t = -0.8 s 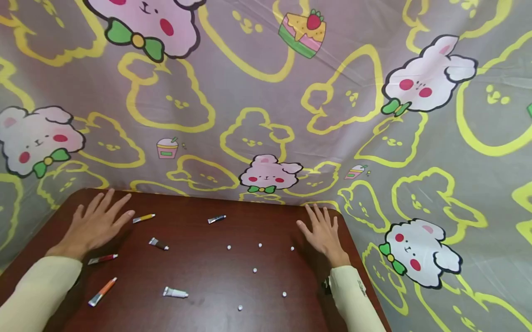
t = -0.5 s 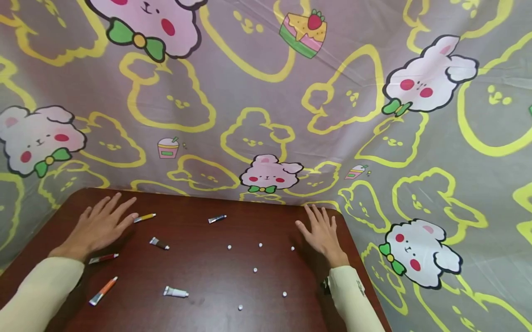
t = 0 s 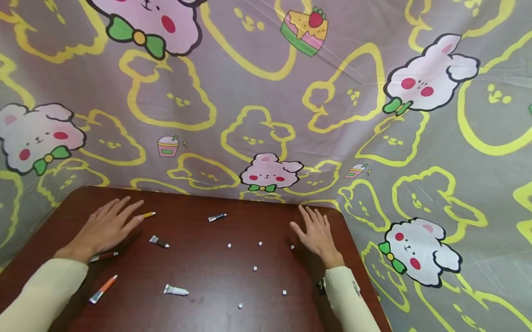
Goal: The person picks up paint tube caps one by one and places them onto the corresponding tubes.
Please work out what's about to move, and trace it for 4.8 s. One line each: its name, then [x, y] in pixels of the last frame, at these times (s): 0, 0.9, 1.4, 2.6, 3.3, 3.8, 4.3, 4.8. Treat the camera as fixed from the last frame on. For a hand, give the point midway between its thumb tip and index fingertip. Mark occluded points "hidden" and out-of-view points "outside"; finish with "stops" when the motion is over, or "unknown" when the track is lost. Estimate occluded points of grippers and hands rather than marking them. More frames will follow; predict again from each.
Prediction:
left hand: [141, 210] [153, 220] [158, 223] [168, 240] [166, 248] stops
right hand: [296, 215] [288, 221] [281, 224] [262, 230] [250, 234] [240, 242] [234, 245] [232, 244]

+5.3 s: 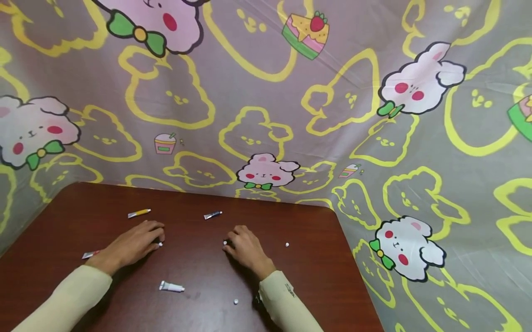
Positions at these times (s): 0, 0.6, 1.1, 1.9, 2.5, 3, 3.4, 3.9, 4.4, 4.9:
brown paint tube: [157, 242] [161, 241] [167, 240] [178, 242] [182, 244] [185, 246] [188, 247] [190, 247] [192, 249] [195, 250]
small white cap: [225, 243] [225, 243] [225, 244] [221, 248] [218, 250] [215, 251] [214, 251] [212, 252] stops
left hand: [159, 245] [162, 244] [169, 245] [180, 246] [183, 248] [186, 249] [189, 250] [191, 250] [193, 252] [196, 253]
right hand: [224, 244] [225, 243] [225, 246] [221, 251] [217, 251] [213, 253] [212, 252] [211, 255] stops

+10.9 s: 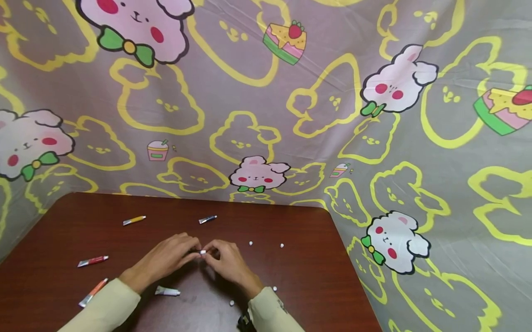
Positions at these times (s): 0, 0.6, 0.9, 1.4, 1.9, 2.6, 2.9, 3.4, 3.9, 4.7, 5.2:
brown paint tube: [196, 251] [196, 250] [197, 251] [197, 251] [198, 253] [194, 258] [194, 261] [193, 263] [189, 265] stops
small white cap: [203, 252] [203, 252] [203, 252] [204, 251] [204, 253] [201, 259] [201, 262] stops
left hand: [199, 255] [198, 255] [199, 254] [199, 254] [200, 256] [197, 260] [197, 261] [197, 264] [196, 266] [188, 266] [184, 271]
right hand: [202, 254] [202, 253] [202, 252] [202, 253] [203, 254] [207, 257] [209, 259] [213, 261] [214, 262] [217, 264] [225, 266]

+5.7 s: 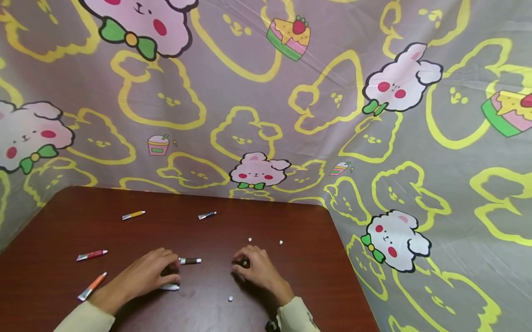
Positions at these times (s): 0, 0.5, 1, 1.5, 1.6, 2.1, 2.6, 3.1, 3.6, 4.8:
white paint tube: [169, 287] [169, 287] [169, 287] [167, 285] [167, 285] [169, 287] [171, 287] [174, 281] [178, 277] [188, 271]
small white cap: [245, 263] [245, 263] [246, 264] [246, 264] [246, 264] [246, 264] [245, 264] [244, 263] [240, 263] [234, 266]
left hand: [179, 276] [176, 286] [173, 290] [170, 290] [170, 289] [168, 290] [170, 287] [175, 282] [179, 278] [187, 272]

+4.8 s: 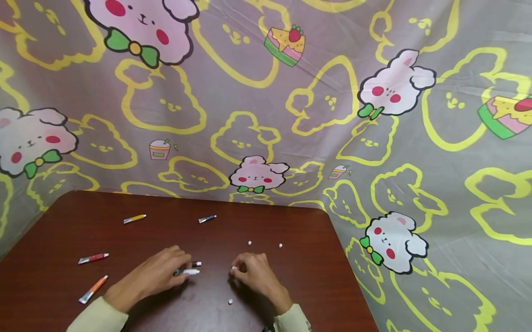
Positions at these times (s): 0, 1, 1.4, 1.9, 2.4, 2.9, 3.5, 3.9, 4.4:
white paint tube: [189, 272] [191, 271] [192, 271] [194, 271] [197, 271] [201, 273] stops
small white cap: [234, 268] [230, 267] [229, 269] [227, 270] [224, 271] [221, 273] [217, 273] stops
left hand: [188, 274] [191, 273] [192, 273] [194, 273] [198, 273] [200, 275] stops
right hand: [231, 271] [227, 271] [226, 272] [224, 275] [220, 276] [217, 278] [213, 277] stops

